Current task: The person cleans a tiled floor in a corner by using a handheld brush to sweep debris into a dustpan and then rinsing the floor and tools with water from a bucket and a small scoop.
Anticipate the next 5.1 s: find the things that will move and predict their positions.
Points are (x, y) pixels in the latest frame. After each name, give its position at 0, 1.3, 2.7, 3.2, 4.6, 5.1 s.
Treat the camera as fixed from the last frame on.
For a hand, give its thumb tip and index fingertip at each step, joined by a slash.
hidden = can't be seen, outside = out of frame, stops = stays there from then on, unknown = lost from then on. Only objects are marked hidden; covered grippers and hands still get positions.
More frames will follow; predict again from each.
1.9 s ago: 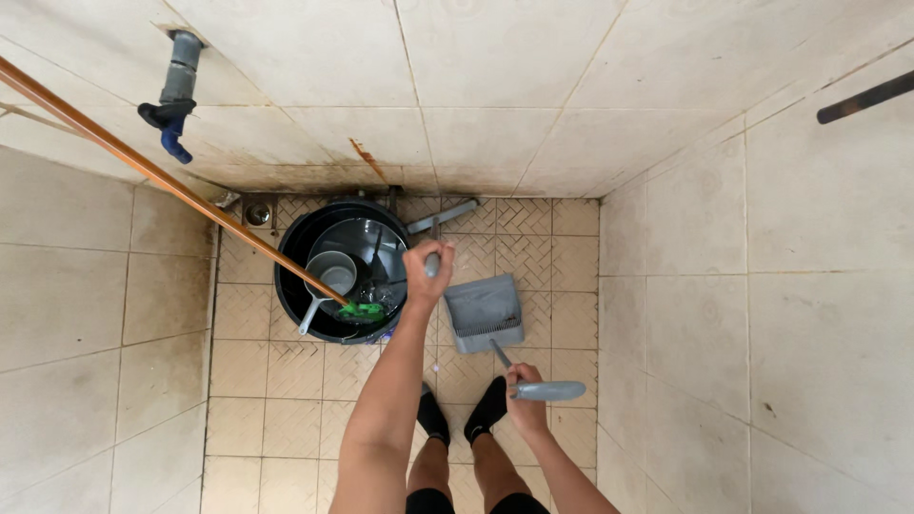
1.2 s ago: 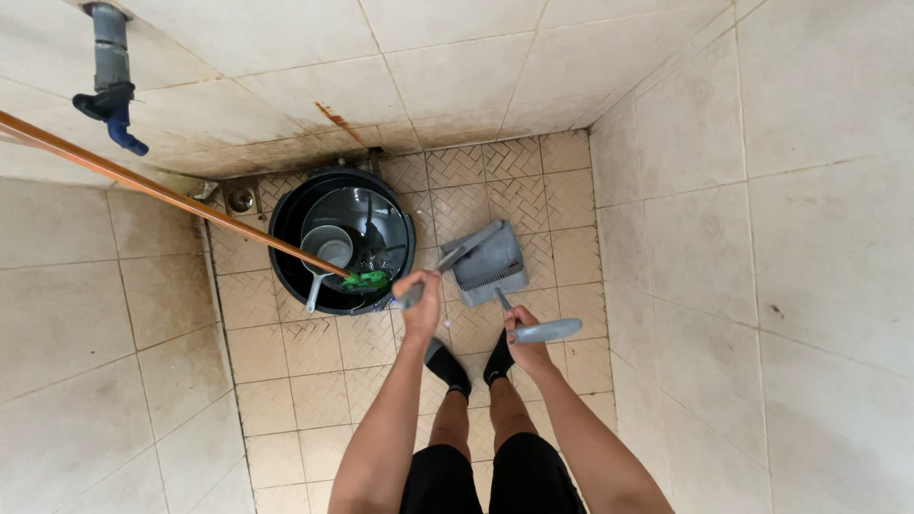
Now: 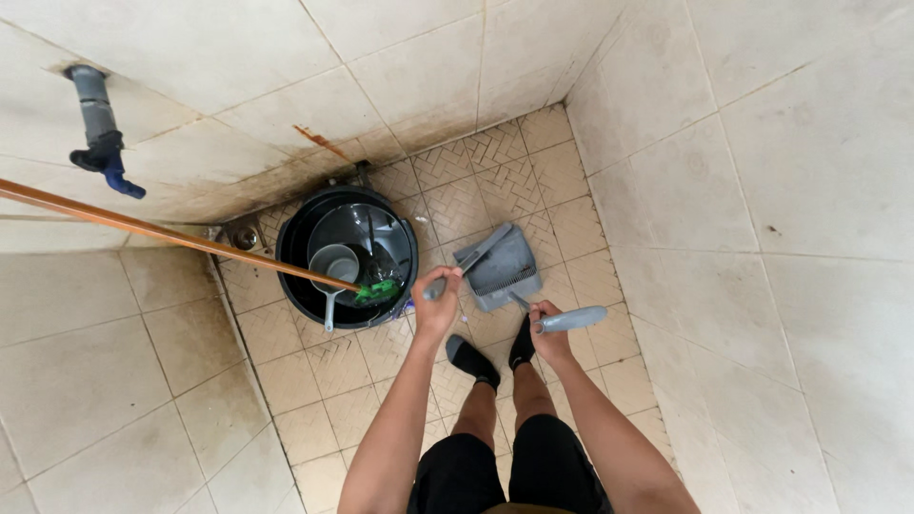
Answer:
grey long-handled broom: (470, 260) (498, 218) (481, 127) (491, 173) (494, 171) (499, 185)
grey long-handled dustpan: (501, 271) (527, 260) (531, 229) (528, 225) (532, 240) (529, 231)
left hand: (457, 270)/(453, 276) (493, 265)/(486, 270) (471, 163)/(465, 163) (474, 202)/(469, 212) (484, 205)/(479, 214) (489, 204)/(481, 218)
right hand: (533, 307)/(531, 313) (557, 290)/(558, 300) (557, 264)/(557, 276) (552, 260)/(552, 269) (558, 279)/(565, 283) (585, 277)/(582, 255)

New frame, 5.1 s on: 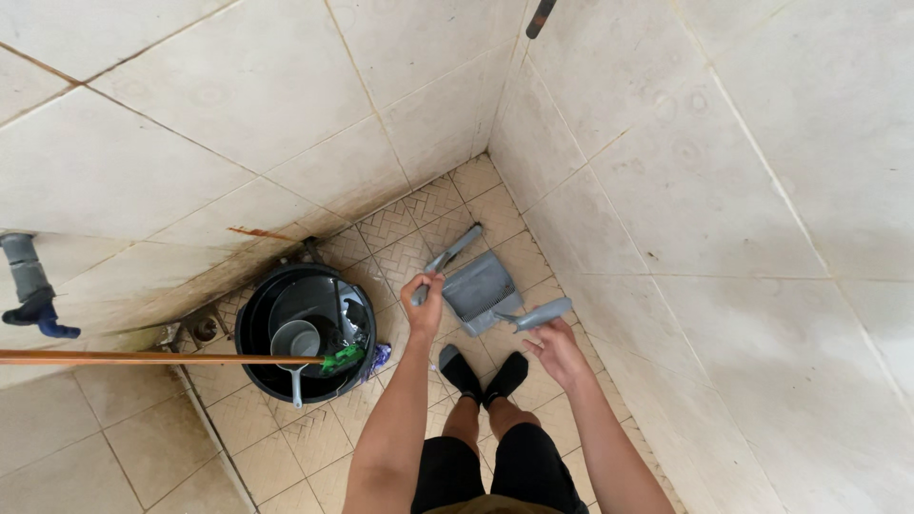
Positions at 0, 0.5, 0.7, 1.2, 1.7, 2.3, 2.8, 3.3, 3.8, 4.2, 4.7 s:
grey long-handled broom: (446, 258) (439, 271) (446, 279) (446, 269) (445, 272) (447, 265) (441, 258) (449, 261) (447, 259) (454, 231) (474, 154)
grey long-handled dustpan: (481, 294) (471, 288) (477, 288) (474, 278) (473, 282) (480, 275) (478, 271) (484, 265) (482, 263) (492, 251) (502, 234)
left hand: (439, 277)/(433, 291) (447, 292)/(439, 300) (447, 297)/(440, 304) (440, 280)/(434, 292) (437, 271)/(430, 286) (436, 267)/(431, 279) (445, 273)/(437, 284) (440, 282)/(437, 291) (439, 281)/(435, 290) (433, 216)/(435, 233) (467, 181)/(458, 196)
right hand: (536, 331)/(533, 309) (545, 299)/(545, 302) (544, 299)/(547, 303) (547, 292)/(590, 293) (491, 345)/(508, 331) (513, 326)/(509, 313) (506, 324)/(508, 314) (504, 309)/(509, 299) (500, 291)/(510, 302) (495, 298)/(501, 317) (511, 298)/(516, 316)

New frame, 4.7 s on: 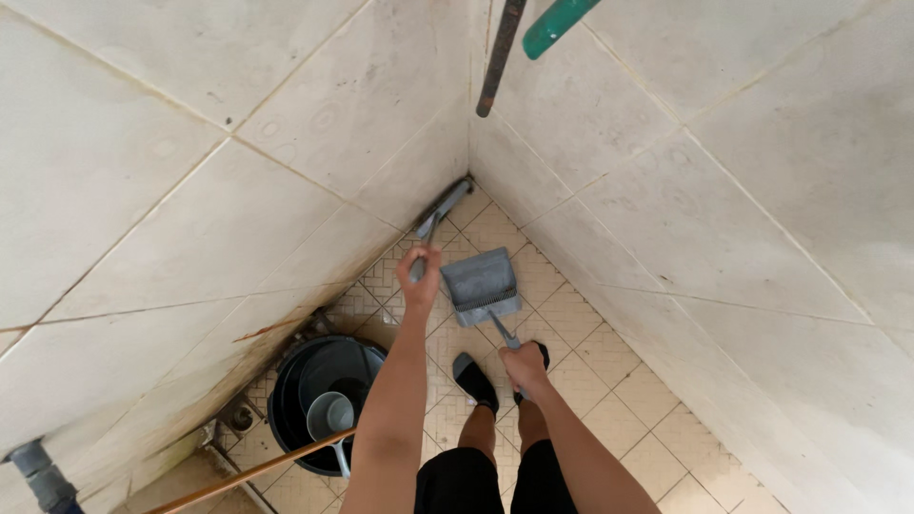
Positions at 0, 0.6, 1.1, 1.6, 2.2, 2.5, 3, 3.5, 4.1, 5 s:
grey long-handled broom: (436, 220) (457, 288) (434, 226) (463, 255) (472, 258) (453, 223) (466, 284) (443, 246) (451, 279) (415, 269)
grey long-handled dustpan: (481, 288) (483, 293) (484, 283) (494, 269) (497, 276) (492, 276) (493, 286) (491, 296) (487, 287) (472, 292)
left hand: (435, 248)/(429, 264) (430, 295)/(428, 310) (428, 246)/(430, 261) (453, 272)/(450, 287) (448, 254)/(452, 273) (451, 237)/(448, 252) (449, 291)/(447, 306) (396, 248)/(408, 265) (437, 296)/(435, 307) (395, 295)/(394, 306)
right hand: (503, 351)/(511, 369) (511, 339)/(520, 353) (513, 330)/(525, 347) (520, 324)/(524, 337) (510, 319)/(526, 305) (515, 320)/(525, 313) (507, 326)/(515, 318) (515, 337)/(520, 325) (506, 332)/(511, 327) (511, 337)/(515, 328)

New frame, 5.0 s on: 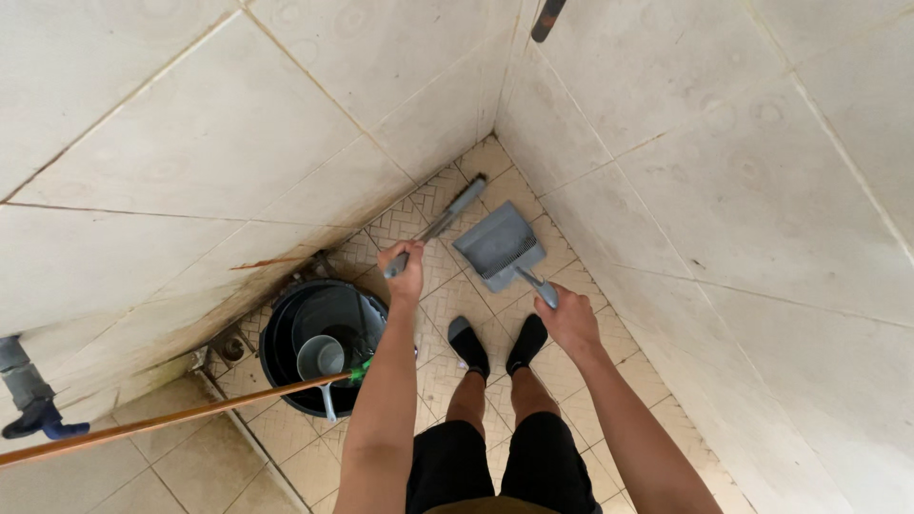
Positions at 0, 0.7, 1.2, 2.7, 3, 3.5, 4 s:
grey long-handled broom: (441, 221) (405, 224) (422, 241) (471, 268) (495, 227) (512, 240) (525, 265)
grey long-handled dustpan: (500, 248) (494, 258) (488, 262) (507, 268) (538, 292) (553, 286) (560, 291)
left hand: (419, 247)/(416, 257) (363, 248)/(371, 254) (396, 258)/(398, 272) (414, 259)/(422, 275) (446, 222)/(455, 241) (487, 262)/(486, 273) (458, 248)/(457, 267)
right hand: (538, 298)/(541, 290) (527, 309)/(531, 297) (527, 314)/(533, 306) (547, 321)/(552, 314) (574, 342)/(578, 341) stops

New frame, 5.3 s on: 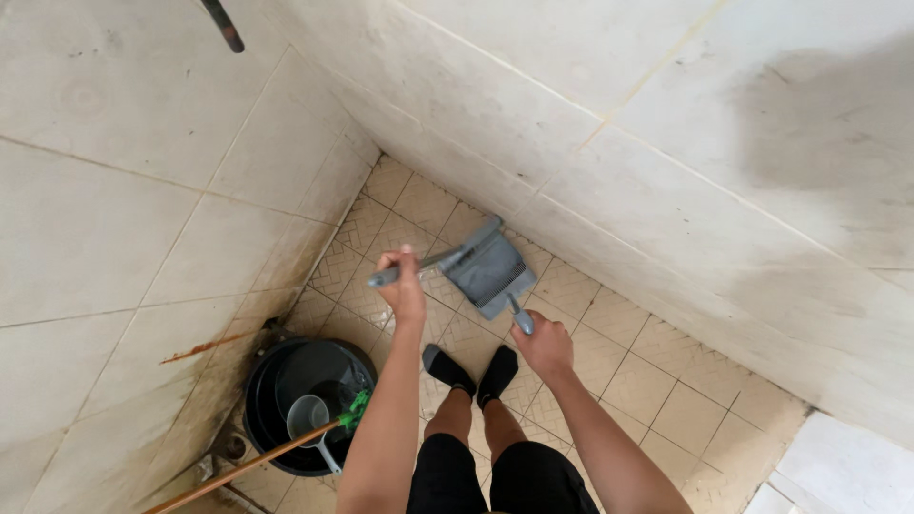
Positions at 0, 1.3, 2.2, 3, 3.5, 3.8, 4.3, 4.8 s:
grey long-handled broom: (456, 253) (468, 279) (453, 283) (482, 265) (489, 291) (470, 256) (495, 289) (460, 260)
grey long-handled dustpan: (490, 274) (497, 285) (497, 282) (521, 293) (516, 305) (525, 298) (530, 297) (540, 299)
left hand: (406, 246)/(411, 266) (453, 286)/(452, 298) (431, 299)/(430, 313) (458, 310)/(456, 307) (449, 294)/(448, 293) (443, 283)/(447, 284) (454, 316)/(459, 314) (408, 296)/(407, 301)
right hand: (516, 322)/(520, 314) (515, 326)/(523, 318) (517, 326)/(525, 318) (544, 345)/(550, 339) (551, 345)/(556, 342) (552, 350)/(558, 345) (553, 343)/(556, 340) (565, 339)/(570, 341)

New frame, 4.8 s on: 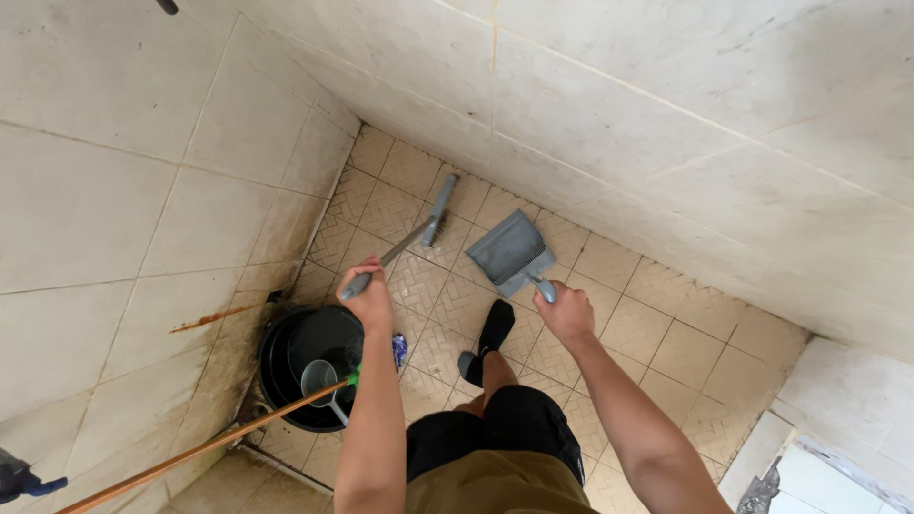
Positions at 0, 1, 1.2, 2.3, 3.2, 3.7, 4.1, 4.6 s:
grey long-handled broom: (427, 224) (473, 262) (453, 242) (500, 234) (508, 254) (510, 233) (526, 258) (464, 218)
grey long-handled dustpan: (511, 254) (520, 256) (519, 262) (536, 252) (544, 257) (545, 248) stops
left hand: (380, 264)/(378, 269) (438, 277)/(438, 287) (405, 242)/(411, 260) (441, 241)/(446, 259) (450, 261)/(454, 275) (473, 242)/(470, 255) (460, 251)/(458, 265) (432, 248)/(435, 260)
right hand: (539, 291)/(545, 293) (549, 296)/(552, 294) (561, 307)/(566, 309) (567, 297)/(571, 295) (570, 298)/(573, 297) stops

